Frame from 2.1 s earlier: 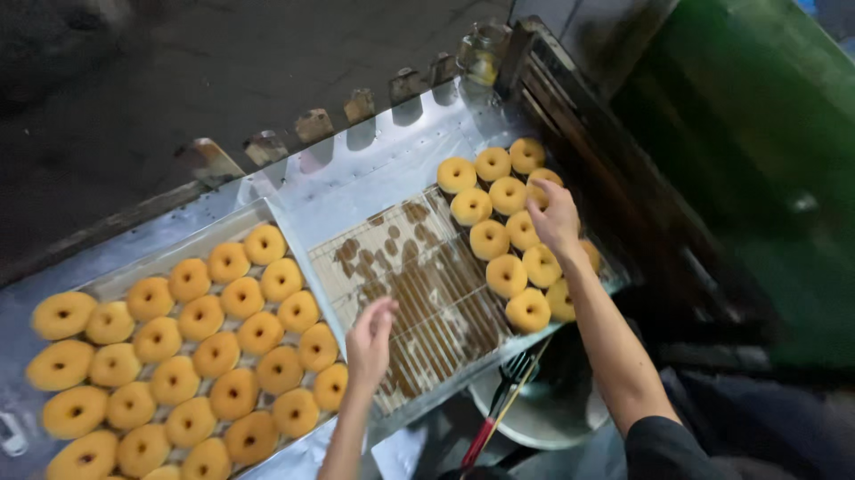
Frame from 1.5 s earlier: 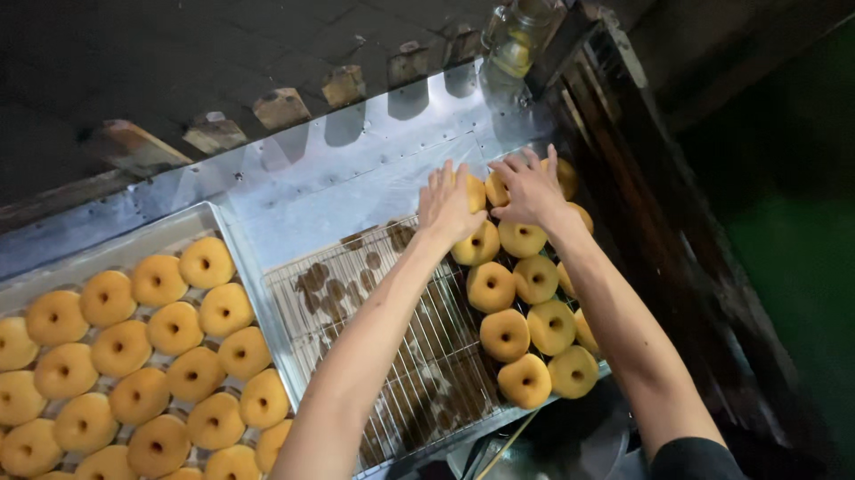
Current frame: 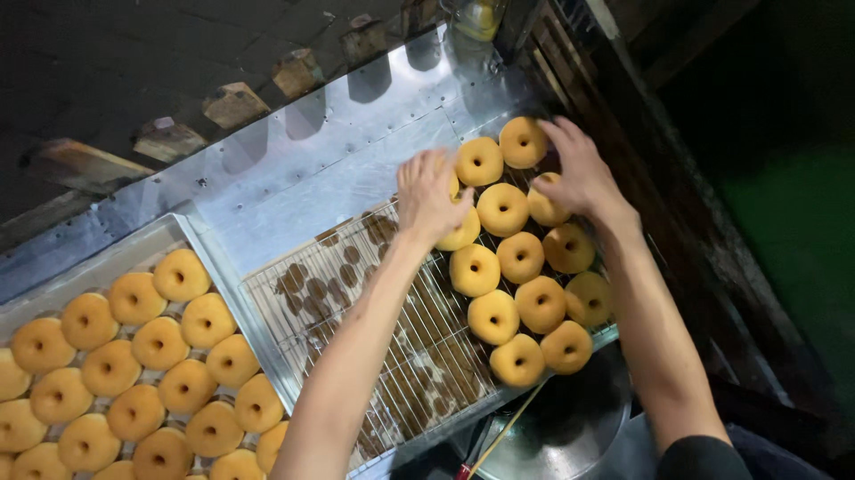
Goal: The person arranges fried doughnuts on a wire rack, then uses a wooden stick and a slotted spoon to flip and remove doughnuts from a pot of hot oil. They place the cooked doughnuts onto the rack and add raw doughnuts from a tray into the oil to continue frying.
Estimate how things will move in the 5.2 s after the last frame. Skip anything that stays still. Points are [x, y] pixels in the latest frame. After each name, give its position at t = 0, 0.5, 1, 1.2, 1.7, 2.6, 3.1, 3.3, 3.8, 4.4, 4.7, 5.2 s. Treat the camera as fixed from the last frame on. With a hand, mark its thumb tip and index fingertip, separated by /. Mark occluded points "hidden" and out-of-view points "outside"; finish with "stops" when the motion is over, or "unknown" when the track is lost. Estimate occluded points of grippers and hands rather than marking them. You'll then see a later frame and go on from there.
golden fried doughnut: [549, 199] [553, 191] [552, 178] stops
golden fried doughnut: [568, 248] [568, 248] [568, 248] [568, 248] [565, 244] [570, 229] stops
golden fried doughnut: [588, 299] [588, 299] [588, 299] [588, 299] [588, 299] [588, 299] [588, 299] [588, 299] [588, 299] [591, 297] [587, 294] [595, 271]
left hand: [471, 191]/[459, 157] [495, 235]/[501, 209] [497, 225]/[504, 199] [498, 237]/[505, 216] [443, 300]/[452, 284] [469, 309]/[451, 273] [480, 307]/[454, 275] [479, 308]/[453, 274] [478, 304]/[455, 273] [546, 330]/[550, 296] [552, 331]/[555, 288] [518, 325]/[515, 288]
right hand: [536, 183]/[542, 123] [546, 220]/[551, 153] [539, 208]/[559, 143] [561, 242]/[581, 179] [561, 272]/[559, 221] [523, 269]/[536, 220] [511, 274]/[517, 230] [512, 271]/[517, 229] [490, 265]/[490, 244] [585, 310]/[591, 263] [568, 314]/[580, 267] [576, 287]/[602, 247]

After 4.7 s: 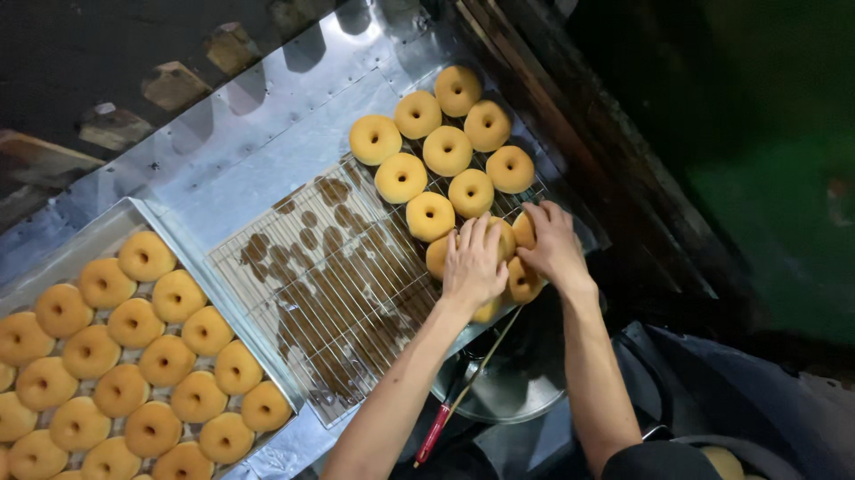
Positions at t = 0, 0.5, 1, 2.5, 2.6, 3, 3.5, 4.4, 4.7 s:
golden fried doughnut: [532, 229] [536, 206] [539, 213] [539, 213] [539, 213] [539, 213] [539, 213] [533, 215] [535, 206]
golden fried doughnut: [482, 304] [482, 304] [482, 304] [475, 300] [473, 299] [469, 303] [547, 282] [560, 242] [560, 240]
left hand: [502, 267]/[499, 226] [467, 262]/[460, 229] [441, 280]/[423, 252] [454, 327]/[442, 289] [455, 328]/[443, 292] [458, 338]/[437, 301] [483, 326]/[478, 281] [516, 232]/[555, 204] [508, 260]/[540, 221]
right hand: [519, 252]/[524, 207] [521, 225]/[540, 183] [484, 263]/[483, 209] [509, 295]/[520, 264] [494, 294]/[499, 269] [472, 308]/[475, 284] [555, 277]/[566, 259] [554, 239]/[571, 220] [572, 239]/[584, 223]

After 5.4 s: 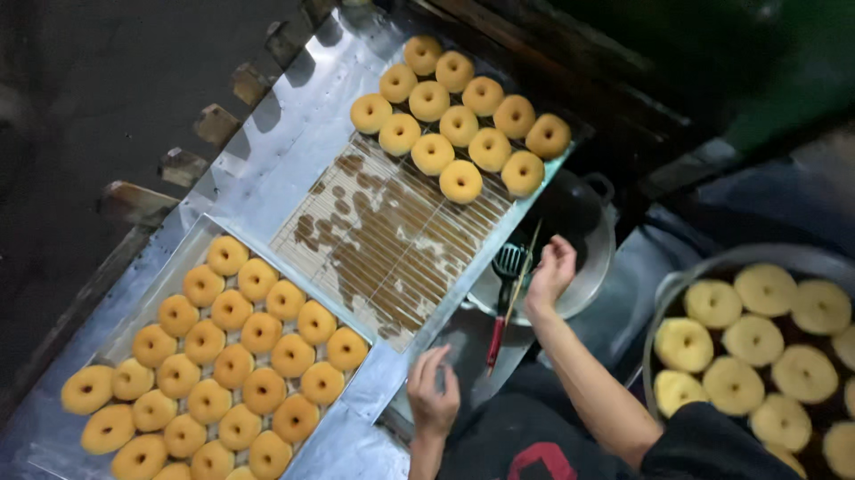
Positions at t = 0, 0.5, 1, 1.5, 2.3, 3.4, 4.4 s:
wooden stick: [516, 291] [516, 291] [516, 291] [526, 288] [516, 314] [652, 391] [775, 473]
black slotted spoon with red handle: [504, 300] [504, 300] [504, 300] [513, 294] [579, 323] outside outside
left hand: [443, 366]/[448, 348] [446, 384]/[451, 369] [480, 346]/[473, 344] [504, 332]/[503, 341] [507, 395]/[509, 381] [590, 458]/[598, 433] [693, 459]/[685, 454]
right hand: [549, 248]/[555, 238] [450, 229]/[442, 214] [516, 316]/[514, 326] [515, 321]/[507, 332] [566, 344]/[551, 339] outside outside

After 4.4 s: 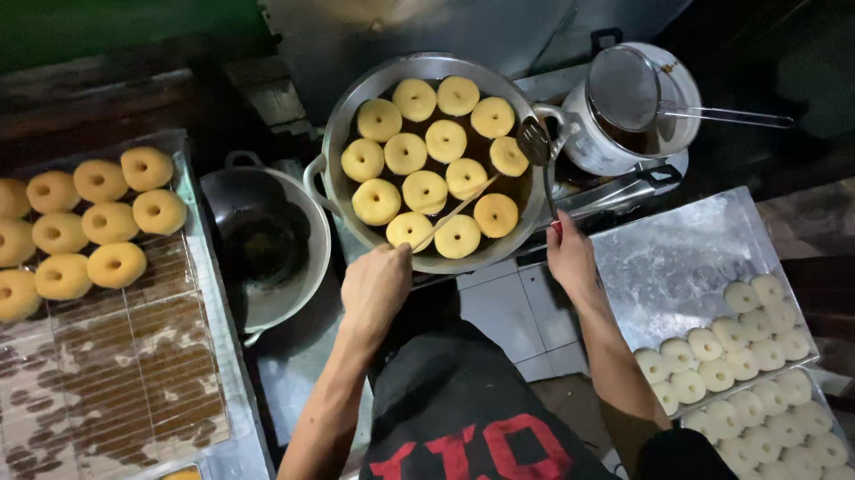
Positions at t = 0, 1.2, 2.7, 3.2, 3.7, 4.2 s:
wooden stick: [452, 216] [444, 231] [441, 187] [434, 191] [406, 168] [403, 177]
black slotted spoon with red handle: [545, 180] [557, 175] [525, 140] [524, 139] [507, 121] [490, 113]
left hand: [404, 262]/[407, 264] [397, 286]/[402, 283] [407, 232]/[408, 237] [393, 239]/[398, 244] [372, 215]/[373, 227] [370, 220]/[371, 229]
right hand: [550, 229]/[556, 214] [562, 226]/[572, 210] [535, 182]/[543, 167] [537, 181]/[543, 168] [523, 172]/[530, 155] [508, 157]/[510, 141]

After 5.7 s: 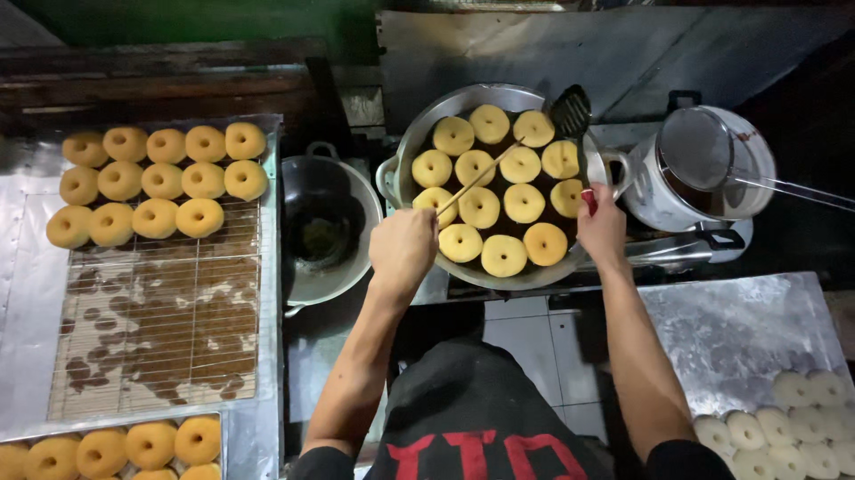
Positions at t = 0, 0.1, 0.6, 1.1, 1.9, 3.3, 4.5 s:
wooden stick: [480, 176] [485, 187] [508, 221] [470, 235] [442, 212] [465, 227] [518, 240]
black slotted spoon with red handle: [578, 149] [589, 155] [617, 231] [594, 229] [590, 210] [613, 223] [601, 227]
left hand: [431, 221]/[431, 230] [436, 231]/[434, 238] [446, 269]/[449, 263] [410, 310]/[414, 299] [400, 300]/[406, 291] [406, 300]/[412, 297] [467, 282]/[471, 279]
right hand: [583, 203]/[591, 188] [593, 210]/[601, 196] [606, 285]/[615, 274] [586, 282]/[595, 272] [583, 266]/[588, 256] [601, 280]/[610, 269] [592, 279]/[606, 268]

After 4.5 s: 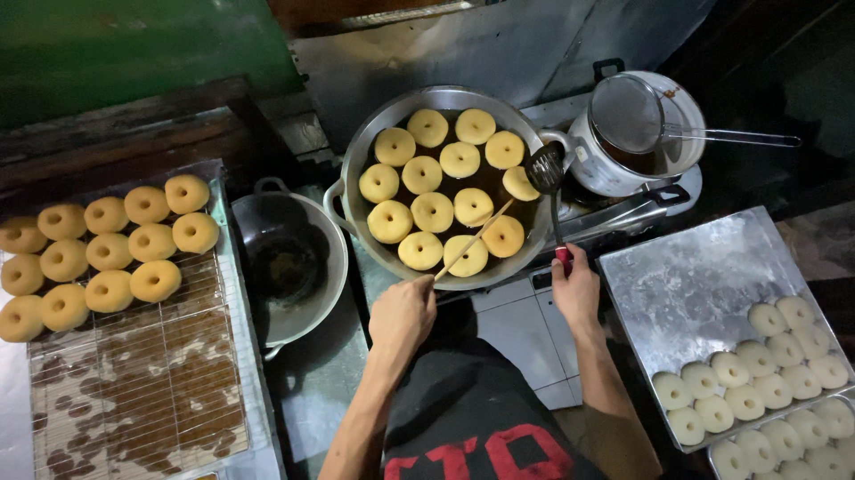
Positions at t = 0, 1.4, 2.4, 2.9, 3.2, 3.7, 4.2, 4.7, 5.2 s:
wooden stick: [472, 241] [445, 237] [374, 290] [248, 347] [213, 377] [219, 351] [400, 226] [458, 219] [474, 208]
black slotted spoon with red handle: [553, 209] [543, 227] [450, 267] [343, 280] [266, 279] [274, 276] [502, 163] [537, 162] [541, 195]
pale yellow doughnut: [521, 183] [510, 167] [402, 244] [286, 267] [205, 272] stops
left hand: [431, 293]/[436, 288] [402, 320]/[403, 304] [390, 390]/[383, 374] [294, 433]/[288, 422] [265, 455]/[260, 446] [266, 435]/[260, 422] [374, 301]/[376, 290] [433, 284]/[429, 271] [445, 280]/[443, 265]
right hand: [555, 261]/[566, 247] [562, 262]/[554, 252] [485, 297]/[475, 286] [383, 291]/[378, 291] [289, 283]/[288, 285] [313, 282]/[309, 283] [520, 213]/[524, 203] [550, 204]/[557, 190] [555, 215]/[548, 211]

